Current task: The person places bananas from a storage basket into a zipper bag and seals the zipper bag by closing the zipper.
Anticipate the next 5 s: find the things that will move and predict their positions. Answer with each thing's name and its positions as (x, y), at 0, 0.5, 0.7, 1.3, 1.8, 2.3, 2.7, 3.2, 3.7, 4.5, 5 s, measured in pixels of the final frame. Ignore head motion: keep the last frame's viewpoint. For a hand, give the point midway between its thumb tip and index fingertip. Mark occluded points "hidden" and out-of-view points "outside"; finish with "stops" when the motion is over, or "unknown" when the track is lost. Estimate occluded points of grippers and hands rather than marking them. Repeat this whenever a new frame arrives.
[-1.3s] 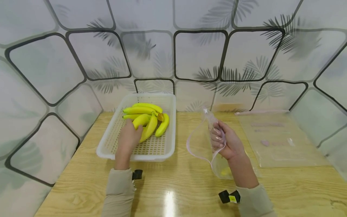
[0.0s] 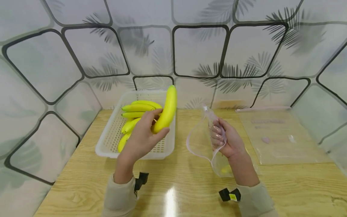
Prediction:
clear zipper bag: (211, 142) (214, 144) (213, 143) (215, 143) (216, 144) (219, 145) (220, 146) (220, 145) (220, 145) (219, 141) (223, 138)
yellow banana: (168, 111) (189, 143) (186, 143) (194, 141) (198, 141) (204, 138) (206, 137) (207, 136) (207, 139) (213, 143) (226, 153)
left hand: (166, 120) (180, 148) (181, 149) (190, 149) (191, 147) (194, 150) (199, 147) (200, 145) (196, 145) (202, 145) (201, 138)
right hand: (218, 121) (218, 122) (218, 122) (218, 121) (221, 121) (225, 120) (226, 119) (225, 119) (226, 119) (227, 118) (235, 115)

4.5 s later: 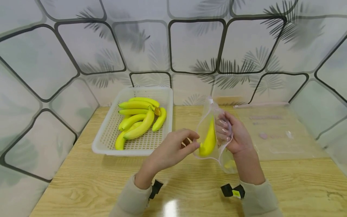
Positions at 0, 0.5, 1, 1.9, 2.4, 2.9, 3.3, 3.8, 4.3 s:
clear zipper bag: (216, 137) (219, 135) (226, 134) (222, 135) (213, 138) (209, 140) (208, 140) (205, 141) (204, 141)
yellow banana: (209, 140) (222, 150) (229, 150) (227, 152) (217, 154) (214, 155) (213, 155) (210, 156) (209, 156)
left hand: (199, 142) (198, 134) (197, 132) (192, 134) (187, 137) (168, 128) (143, 126) (140, 132) (141, 138)
right hand: (224, 115) (232, 111) (249, 107) (238, 110) (224, 115) (221, 115) (219, 117) (216, 117) (214, 118)

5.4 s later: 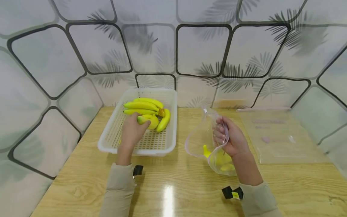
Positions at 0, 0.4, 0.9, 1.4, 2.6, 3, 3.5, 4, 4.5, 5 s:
clear zipper bag: (210, 142) (211, 141) (211, 141) (212, 142) (218, 142) (219, 141) (220, 139) (223, 137) stops
yellow banana: (150, 121) (148, 118) (156, 118) (172, 129) (195, 140) (199, 146) (202, 153) (202, 146) (205, 139) (206, 139)
left hand: (146, 119) (144, 114) (146, 111) (159, 119) (183, 140) (185, 147) (189, 153) (189, 141) (190, 133) (192, 129)
right hand: (221, 119) (222, 119) (222, 119) (222, 119) (226, 118) (227, 117) (229, 116) (238, 115) (240, 113) (241, 114)

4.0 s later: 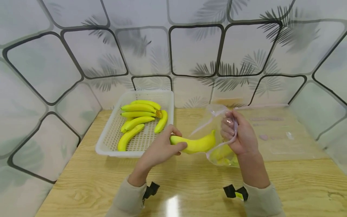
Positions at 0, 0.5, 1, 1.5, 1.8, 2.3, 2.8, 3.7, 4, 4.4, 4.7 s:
clear zipper bag: (217, 136) (219, 135) (218, 134) (216, 135) (213, 142) (213, 141) (215, 137) (220, 132) (212, 126) (215, 132) (216, 131)
yellow banana: (195, 145) (198, 139) (198, 139) (197, 142) (207, 153) (208, 152) (209, 139) (209, 139) (198, 135) (199, 141) (204, 139)
left hand: (184, 141) (185, 133) (186, 129) (188, 134) (185, 135) (186, 145) (184, 125) (196, 105) (200, 107) (205, 111) (199, 106)
right hand: (231, 113) (233, 112) (234, 112) (232, 113) (227, 114) (227, 115) (237, 109) (248, 107) (242, 110) (242, 114) (244, 110)

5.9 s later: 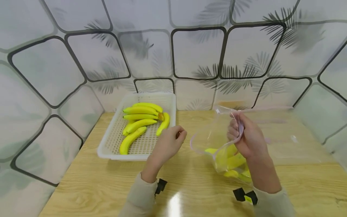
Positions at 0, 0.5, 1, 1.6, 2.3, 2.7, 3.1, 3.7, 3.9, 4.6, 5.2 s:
clear zipper bag: (222, 145) (223, 147) (223, 150) (222, 150) (222, 149) (222, 149) (222, 149) (223, 149) (223, 149) (224, 149) (226, 151)
yellow banana: (221, 152) (222, 156) (221, 159) (221, 160) (221, 159) (221, 159) (221, 160) (221, 159) (222, 159) (223, 159) (220, 160)
yellow banana: (131, 138) (131, 138) (135, 135) (137, 135) (141, 130) (139, 117) (144, 113) (146, 115) (156, 121) (192, 132) (208, 156)
left hand: (185, 134) (148, 131) (133, 142) (139, 149) (136, 134) (133, 122) (141, 115) (154, 118) (160, 124) (186, 145) (200, 163)
right hand: (235, 113) (236, 116) (234, 118) (233, 119) (232, 119) (233, 119) (233, 119) (234, 119) (234, 119) (237, 118) (231, 120)

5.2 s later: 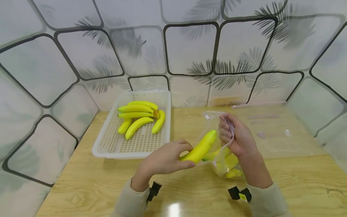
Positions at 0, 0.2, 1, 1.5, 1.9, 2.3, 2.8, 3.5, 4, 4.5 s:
yellow banana: (200, 151) (197, 147) (197, 149) (199, 148) (202, 149) (207, 149) (209, 150) (212, 149) (222, 151) (223, 150)
left hand: (195, 159) (194, 156) (189, 154) (189, 155) (189, 154) (193, 154) (193, 154) (195, 156) (197, 150) (196, 150)

